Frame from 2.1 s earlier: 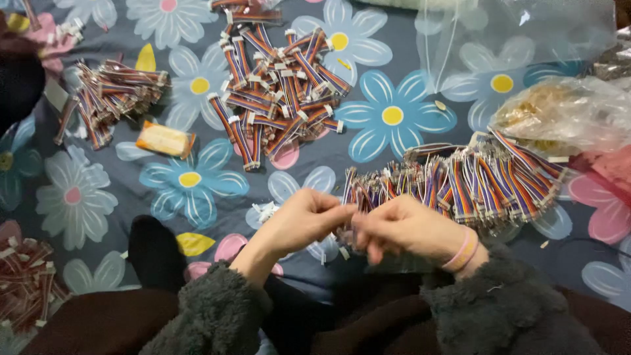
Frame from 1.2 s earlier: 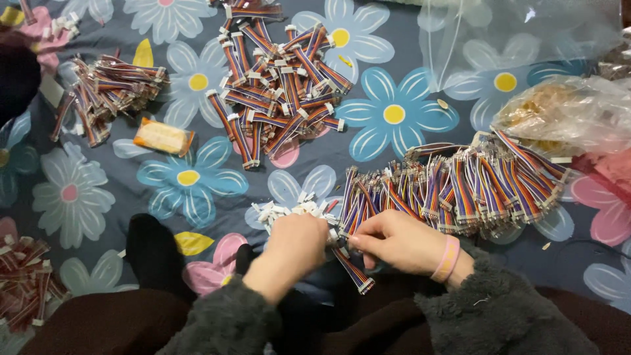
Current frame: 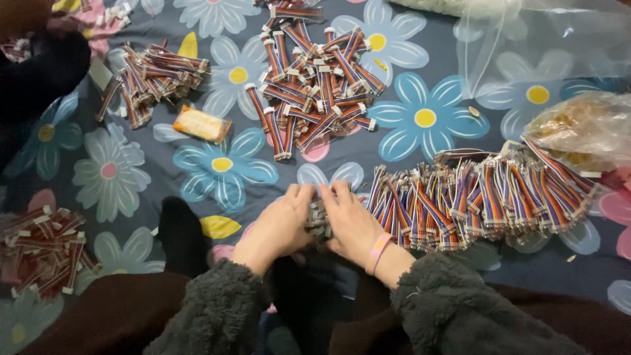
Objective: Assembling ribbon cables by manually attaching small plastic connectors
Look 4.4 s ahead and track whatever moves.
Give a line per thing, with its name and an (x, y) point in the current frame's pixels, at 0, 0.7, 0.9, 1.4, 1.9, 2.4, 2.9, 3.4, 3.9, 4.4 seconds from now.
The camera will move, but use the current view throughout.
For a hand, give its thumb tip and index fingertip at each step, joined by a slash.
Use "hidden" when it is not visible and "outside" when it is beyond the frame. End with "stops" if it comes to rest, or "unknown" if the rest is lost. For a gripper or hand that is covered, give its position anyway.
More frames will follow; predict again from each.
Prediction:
multicolored ribbon cable: (376, 260) (376, 260) (376, 260) (377, 224) (379, 188) (382, 202) (403, 210) (384, 215) (383, 216) (379, 226)
handful of white plastic connectors: (317, 217) (348, 207) (378, 208) hidden hidden hidden hidden (438, 202) (440, 203) (444, 210)
left hand: (309, 238)/(310, 198) (346, 221)/(342, 200) (346, 231)/(338, 226) (387, 246)/(382, 250) (393, 207)/(404, 212) (381, 191)/(394, 192) (401, 216)/(408, 219) (387, 221)/(392, 227) (382, 223)/(392, 225) (379, 231)/(376, 242)
right hand: (332, 240)/(321, 184) (347, 190)/(334, 188) (358, 185)/(356, 192) (402, 234)/(399, 240) (398, 224)/(402, 245) (404, 215)/(395, 221) (406, 192)/(398, 195) (402, 214)/(389, 196) (402, 221)/(389, 205) (407, 224)/(393, 212)

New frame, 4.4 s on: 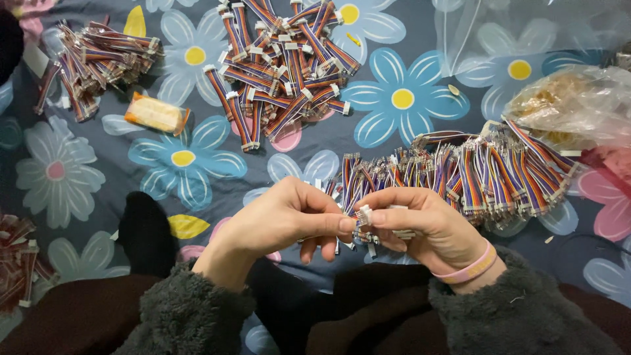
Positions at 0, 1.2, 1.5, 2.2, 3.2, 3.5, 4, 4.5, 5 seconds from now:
multicolored ribbon cable: (350, 221) (347, 217) (346, 214) (324, 211) (342, 197) (362, 201) (355, 199) (352, 212) (349, 213)
left hand: (348, 228)/(346, 239) (342, 229)/(343, 243) (341, 221)/(334, 246) (334, 201)/(322, 193) (348, 175)/(359, 175) (376, 204)/(378, 210) (348, 203)/(361, 199) (350, 219)/(356, 222) (343, 216)/(345, 223)
right hand: (379, 217)/(364, 204) (362, 219)/(361, 209) (357, 218)/(357, 208) (388, 176)/(375, 181) (361, 222)/(356, 227) (379, 183)/(370, 183) (380, 191)/(362, 183) (376, 202)/(363, 193) (373, 210)/(362, 200)

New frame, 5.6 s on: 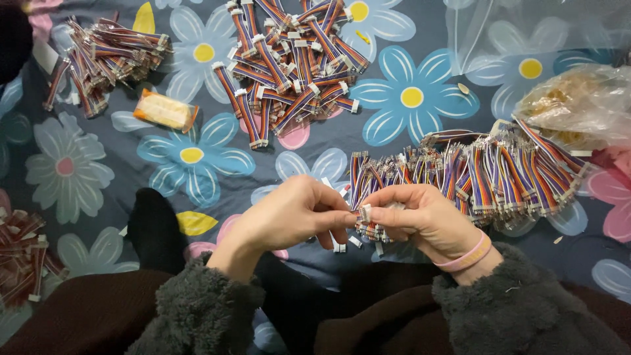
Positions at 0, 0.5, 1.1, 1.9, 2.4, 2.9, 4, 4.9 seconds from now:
multicolored ribbon cable: (351, 214) (350, 212) (350, 204) (348, 207) (349, 200) (293, 110) stops
handful of white plastic connectors: (396, 208) (393, 212) (393, 207) (391, 208) (395, 206) (427, 204) (391, 215) (399, 215)
multicolored ribbon cable: hidden hidden hidden hidden hidden (359, 187) (351, 168) (353, 176)
left hand: (348, 222)/(350, 231) (345, 217)/(345, 232) (351, 204)/(341, 227) (349, 212)/(342, 235) (347, 199)/(343, 206) (305, 133)/(290, 106) (359, 191)/(358, 212) (367, 187)/(379, 185)
right hand: (370, 217)/(365, 207) (361, 220)/(361, 209) (362, 211)/(362, 202) (358, 213)/(359, 204) (361, 207)/(361, 198) (409, 156)/(400, 158) (362, 220)/(362, 226) (366, 224)/(364, 222)

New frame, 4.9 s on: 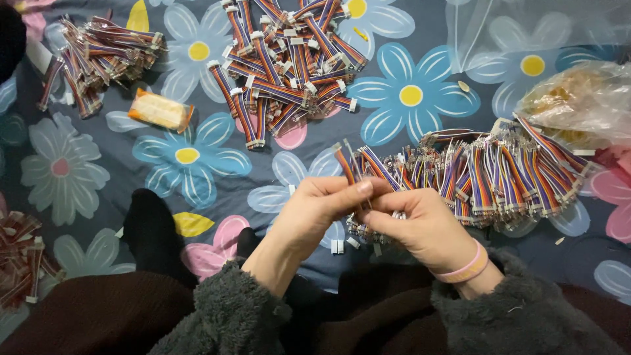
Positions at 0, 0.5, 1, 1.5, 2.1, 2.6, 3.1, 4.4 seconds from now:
handful of white plastic connectors: (397, 215) (398, 214) (399, 213) (400, 212) (410, 223) (408, 214) (412, 217) (403, 206)
multicolored ribbon cable: (351, 176) (364, 222) (369, 205) (361, 195) (362, 198) (356, 205) (348, 216) (349, 216)
left hand: (365, 187)/(377, 184) (382, 221)/(390, 230) (391, 211)/(388, 227) (361, 196)/(367, 202) (359, 207)/(369, 206) (343, 214)/(350, 222) (342, 225)/(344, 234) (347, 225)/(345, 233)
right hand: (364, 224)/(363, 222) (396, 184)/(384, 194) (382, 183)/(374, 187) (384, 185)/(370, 174) (380, 205)/(371, 189) (382, 215)/(366, 203) (381, 210)/(368, 203) (370, 214)/(361, 206)

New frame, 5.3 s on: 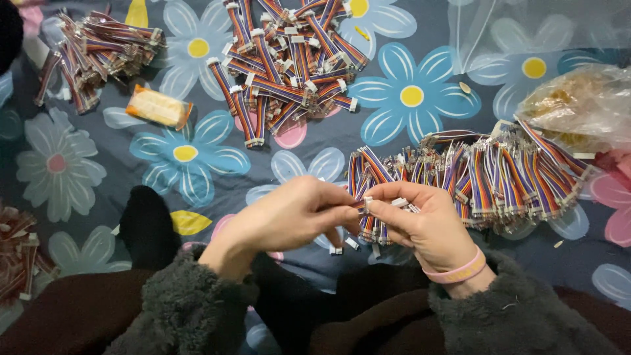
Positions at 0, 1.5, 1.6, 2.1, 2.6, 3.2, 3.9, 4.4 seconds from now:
handful of white plastic connectors: (404, 205) (405, 206) (412, 203) (408, 202) (446, 193) hidden hidden (407, 218)
multicolored ribbon cable: (354, 206) (363, 199) (368, 194) (372, 196) (362, 70) stops
multicolored ribbon cable: (380, 169) (380, 169) (380, 169) (380, 169) (380, 169) (385, 154) (378, 226) (369, 200)
left hand: (353, 214)/(361, 227) (354, 198)/(347, 212) (364, 197)/(359, 194) (367, 200)/(365, 200) (356, 155)/(356, 155) (399, 180)/(407, 173) (410, 212)/(405, 228) (374, 199)/(378, 205)
right hand: (369, 205)/(370, 197) (373, 200)/(373, 193) (380, 195)/(380, 187) (379, 194)/(377, 185) (421, 183)/(422, 185) (398, 186)/(397, 197) (398, 189)/(388, 188) (393, 195)/(378, 180)

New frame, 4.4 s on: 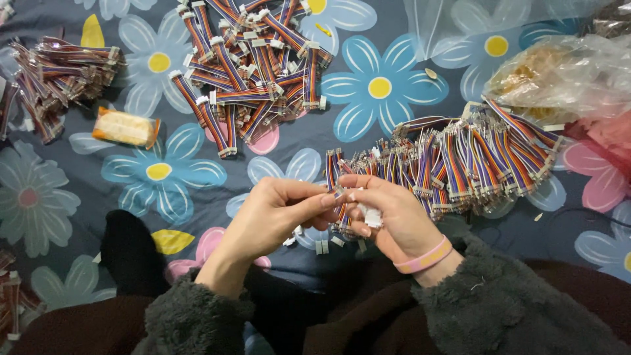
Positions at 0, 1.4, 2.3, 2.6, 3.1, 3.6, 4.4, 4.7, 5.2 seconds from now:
handful of white plastic connectors: (370, 214) (367, 228) (370, 214) (371, 210) (379, 214) (385, 225) (378, 204) (371, 208) (373, 200)
multicolored ribbon cable: (333, 200) (328, 206) (332, 213) (326, 210) (329, 216) (327, 221) (326, 217) (323, 211) (326, 200)
left hand: (331, 200)/(338, 205) (328, 214)/(338, 212) (328, 223)/(338, 218) (327, 219)/(337, 216) (327, 227)/(332, 228) (323, 228)/(325, 232) (325, 226)/(325, 234) (321, 218)/(323, 230) (320, 210)/(321, 226)
right hand: (353, 193)/(340, 180) (340, 197)/(328, 202) (343, 195)/(333, 202) (339, 211)/(328, 210) (348, 213)/(338, 205) (353, 214)/(342, 207) (347, 217)/(344, 207) (336, 214)/(335, 206) (339, 198)/(336, 189)

